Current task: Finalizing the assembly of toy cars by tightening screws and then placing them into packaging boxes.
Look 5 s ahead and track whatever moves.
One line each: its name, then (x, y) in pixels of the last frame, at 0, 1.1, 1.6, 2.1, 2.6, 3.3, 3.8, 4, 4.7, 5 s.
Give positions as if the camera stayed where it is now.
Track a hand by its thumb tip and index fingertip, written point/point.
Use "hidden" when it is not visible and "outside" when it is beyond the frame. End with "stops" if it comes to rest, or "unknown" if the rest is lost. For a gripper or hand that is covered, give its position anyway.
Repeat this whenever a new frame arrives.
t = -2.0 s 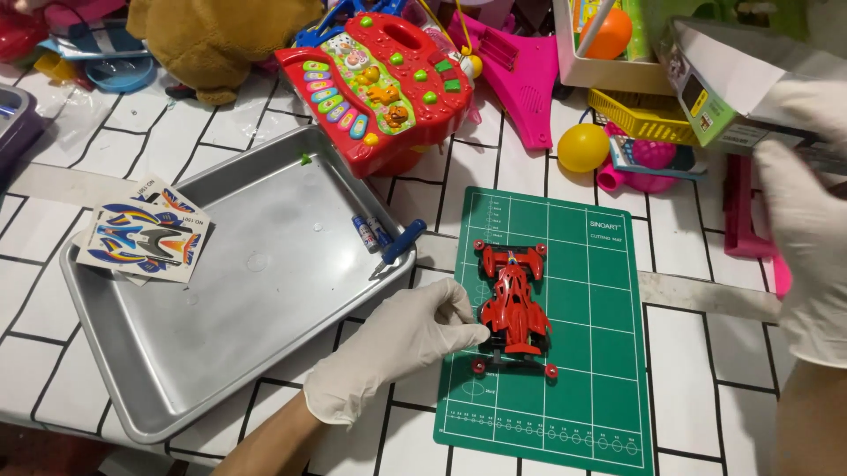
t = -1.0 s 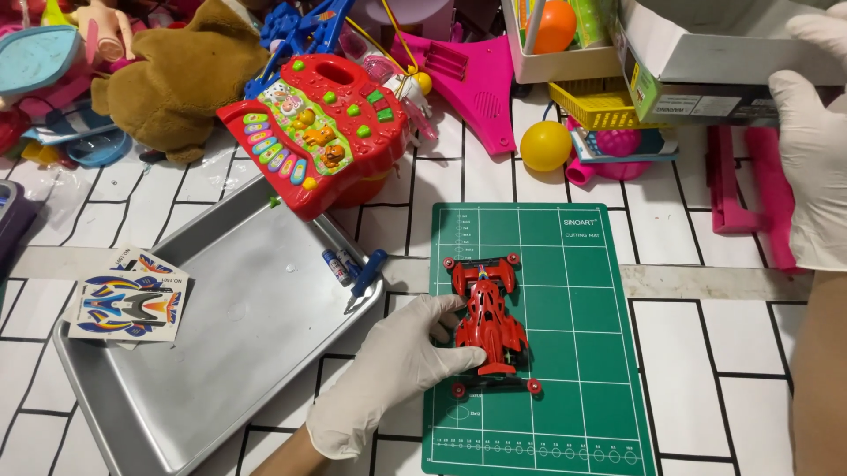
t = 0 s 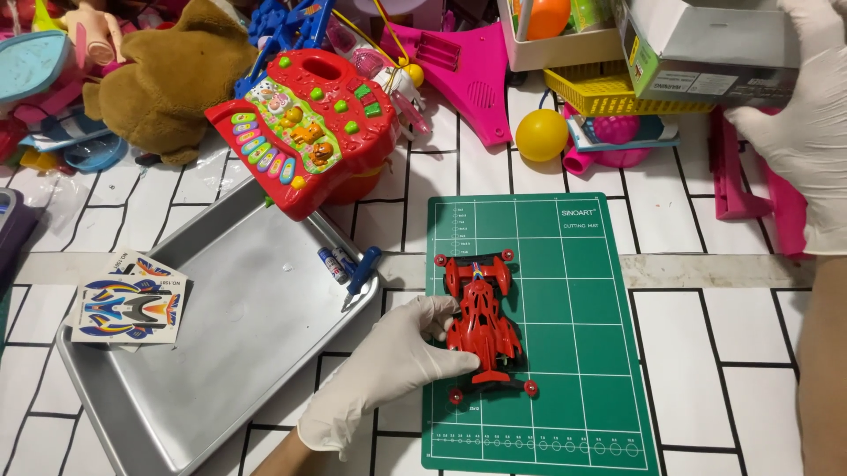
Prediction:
red toy car: (482, 324) (477, 328) (459, 333) (370, 307) (431, 247) (526, 264) (517, 261) (517, 259) (505, 249) (505, 249)
open gray cardboard box: (715, 46) (714, 37) (687, 55) (557, 204) (516, 295) (527, 297) (527, 297) (527, 297) (522, 287) (517, 279)
left hand: (477, 361)/(451, 299) (474, 344)/(457, 320) (457, 345)/(444, 325) (361, 332)/(376, 281) (426, 261)/(412, 181) (529, 259)/(478, 165) (511, 250)/(494, 196) (504, 249)/(491, 210) (470, 411)/(478, 329) (460, 389)/(470, 347)
right hand: (733, 93)/outside (729, 89)/(777, 12) (715, 154)/(749, 102) (627, 314)/(583, 312) (540, 401)/(531, 370) (634, 319)/(640, 284) (615, 325)/(618, 290) (603, 374)/(599, 307) (604, 403)/(595, 353) (601, 383)/(601, 345)

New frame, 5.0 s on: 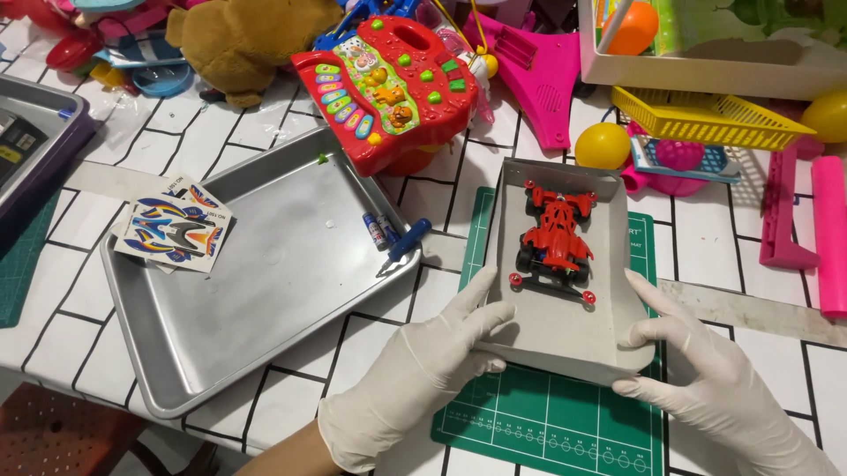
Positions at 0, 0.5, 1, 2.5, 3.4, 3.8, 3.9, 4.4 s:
colorful sticker sheet: (172, 233) (172, 233) (175, 234) (327, 155) (556, 319) (544, 328) stops
left hand: (489, 363)/(510, 323) (336, 321)/(334, 281) (158, 209)/(130, 182) (259, 132)/(244, 65) (607, 280)/(622, 280) (592, 280)/(620, 268) (595, 269)/(614, 236) (495, 242)/(477, 190)
right hand: (621, 388)/(630, 351) (613, 394)/(619, 342) (615, 393)/(614, 337) (609, 393)/(616, 340) (603, 393)/(618, 333) (603, 395)/(621, 319) (605, 396)/(619, 319) (680, 352)/(665, 251)

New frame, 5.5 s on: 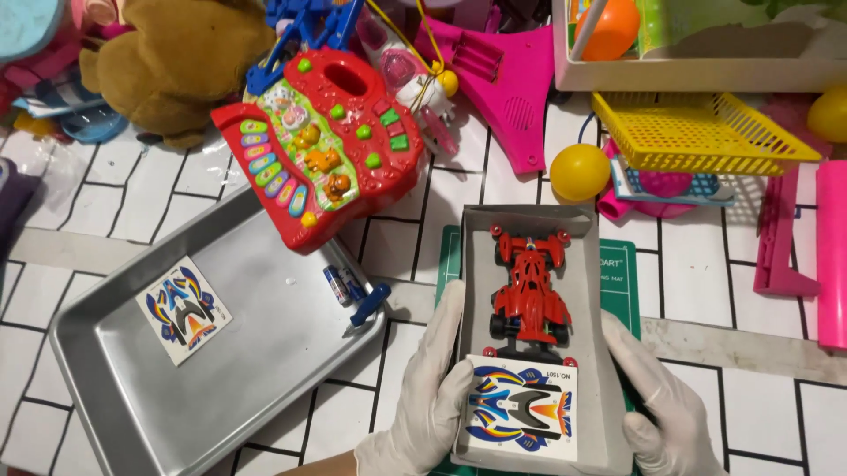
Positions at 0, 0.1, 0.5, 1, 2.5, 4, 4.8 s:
red toy car: (529, 294) (538, 274) (543, 263) (547, 285) outside hidden hidden
open gray cardboard box: (533, 337) (537, 330) (536, 325) (535, 331) outside hidden hidden
colorful sticker sheet: (521, 407) (526, 401) (527, 402) (526, 410) outside hidden hidden
left hand: (465, 361)/(454, 292) (465, 358)/(454, 288) (478, 348)/(447, 281) (471, 359)/(455, 293) outside unknown
right hand: (633, 414)/(610, 325) (636, 405)/(611, 320) (623, 386)/(619, 325) (618, 374)/(606, 323) outside unknown

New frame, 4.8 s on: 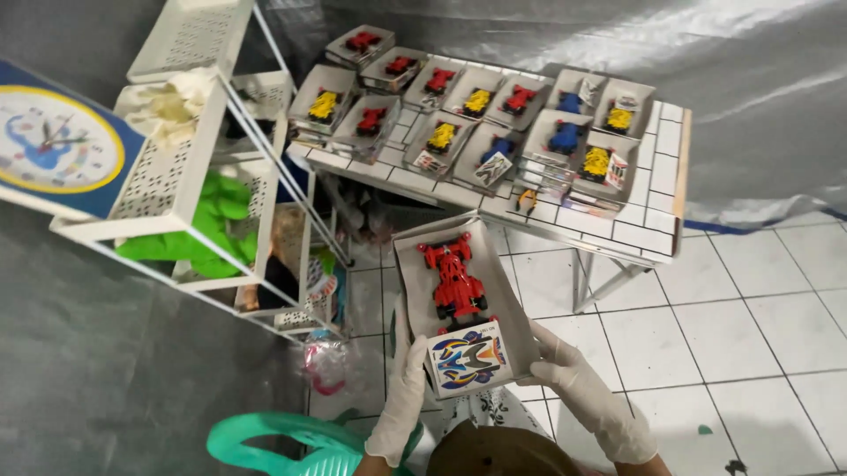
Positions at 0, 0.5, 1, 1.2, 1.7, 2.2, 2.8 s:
red toy car: (455, 282) (570, 199) (631, 138) stops
open gray cardboard box: (462, 307) (573, 214) (629, 145) stops
colorful sticker sheet: (468, 358) (560, 252) (617, 165) stops
left hand: (421, 335)/(409, 315) (471, 280)/(478, 266) (477, 230)/(482, 226) (481, 226)/(487, 218) (484, 217)/(490, 210) (469, 226)/(472, 216) (428, 289)/(426, 271)
right hand: (529, 366)/(506, 318) (615, 273)/(614, 242) (657, 178)/(653, 162) (655, 173)/(654, 163) (653, 162)/(646, 154) (667, 164)/(668, 166) (534, 205)/(520, 202)

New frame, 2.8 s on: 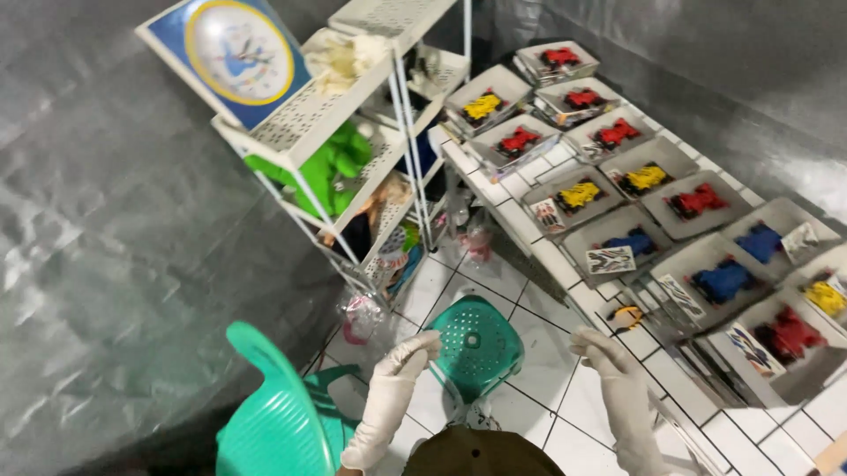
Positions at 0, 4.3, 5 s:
right hand: (590, 347)/(577, 333) outside outside

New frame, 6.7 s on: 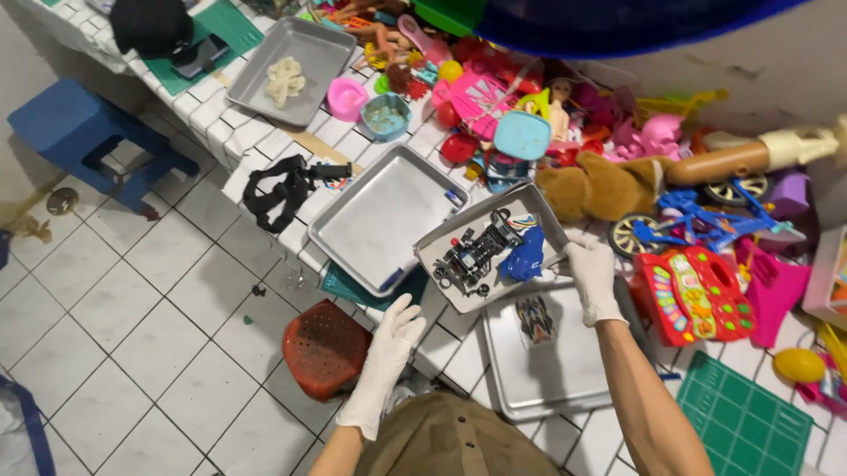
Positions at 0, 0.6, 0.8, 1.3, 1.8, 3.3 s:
gray cardboard parts box: (492, 247) (639, 394) (651, 432) outside outside (560, 360)
black toy car chassis: (478, 253) (619, 386) (628, 420) outside outside (574, 364)
blue toy car body shell: (523, 257) (669, 418) (679, 464) outside outside (620, 380)
left hand: (423, 320)/(408, 295) (555, 393)/(541, 364) (565, 416)/(555, 388) outside/(601, 443) outside/(615, 443) (565, 408)/(536, 367)
right hand: (565, 254)/(557, 236) (725, 444)/(725, 420) outside/(738, 474) outside outside outside/(811, 464)

